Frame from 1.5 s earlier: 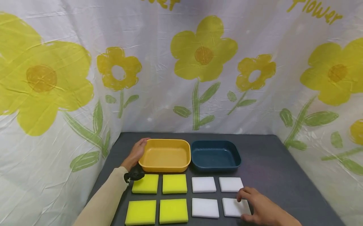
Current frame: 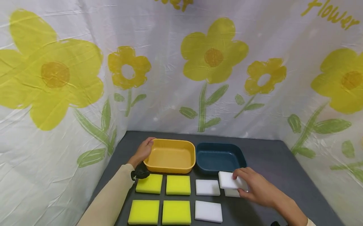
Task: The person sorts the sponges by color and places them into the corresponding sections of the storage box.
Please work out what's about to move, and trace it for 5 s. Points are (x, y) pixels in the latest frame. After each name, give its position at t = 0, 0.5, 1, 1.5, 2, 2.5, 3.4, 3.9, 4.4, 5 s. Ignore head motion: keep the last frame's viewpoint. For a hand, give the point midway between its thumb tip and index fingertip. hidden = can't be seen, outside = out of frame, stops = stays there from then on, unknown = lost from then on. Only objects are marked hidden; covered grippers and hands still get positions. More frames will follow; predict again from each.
white sponge: (232, 181) (223, 168) (214, 161) (204, 154) (194, 146) (187, 139) (175, 142) (168, 149) (164, 153) (159, 156)
right hand: (232, 184) (223, 171) (213, 164) (204, 156) (193, 149) (187, 141) (174, 145) (168, 151) (163, 155) (159, 158)

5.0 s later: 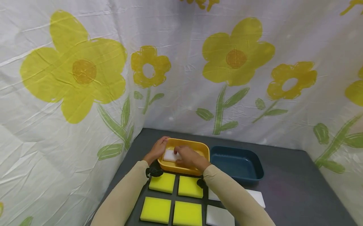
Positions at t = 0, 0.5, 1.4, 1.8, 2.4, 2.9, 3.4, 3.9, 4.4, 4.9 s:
right hand: (172, 158) (170, 158) (184, 151) (193, 151) (202, 158) (203, 161) (206, 167) (210, 177) (216, 192) (218, 213)

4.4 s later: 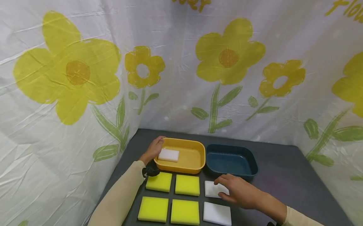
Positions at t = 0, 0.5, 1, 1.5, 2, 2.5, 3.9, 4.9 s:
white sponge: (217, 213) (217, 213) (216, 213) (216, 210) (215, 192) (212, 177) (192, 155) (180, 152)
right hand: (212, 189) (215, 209) (215, 218) (214, 215) (214, 195) (211, 180) (191, 158) (178, 153)

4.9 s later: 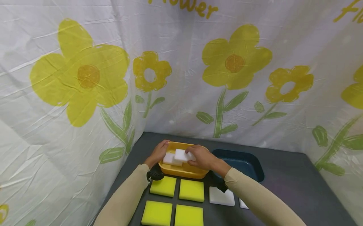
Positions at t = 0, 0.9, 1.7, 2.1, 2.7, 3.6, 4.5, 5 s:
white sponge: (184, 156) (176, 156) stops
right hand: (183, 157) (175, 156) (171, 157) (180, 155) (195, 156) (223, 167) (244, 183) (249, 197)

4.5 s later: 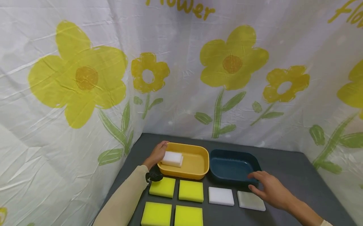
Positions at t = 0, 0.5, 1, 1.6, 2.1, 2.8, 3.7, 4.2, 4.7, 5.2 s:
white sponge: (251, 200) (251, 200) (251, 199) (250, 195) (248, 182) (228, 162) (205, 157) (198, 158) (195, 160) (192, 163)
right hand: (243, 182) (248, 197) (253, 207) (253, 201) (251, 187) (230, 168) (206, 160) (199, 161) (195, 163) (193, 165)

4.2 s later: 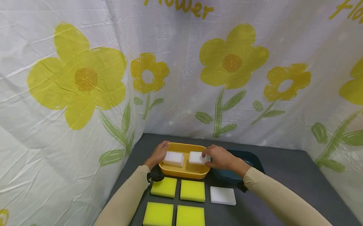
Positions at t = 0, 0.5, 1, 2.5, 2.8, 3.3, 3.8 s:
white sponge: (199, 158) (195, 160) (193, 163) stops
right hand: (200, 161) (196, 163) (194, 165) (209, 167) (217, 174) (221, 193) (222, 200)

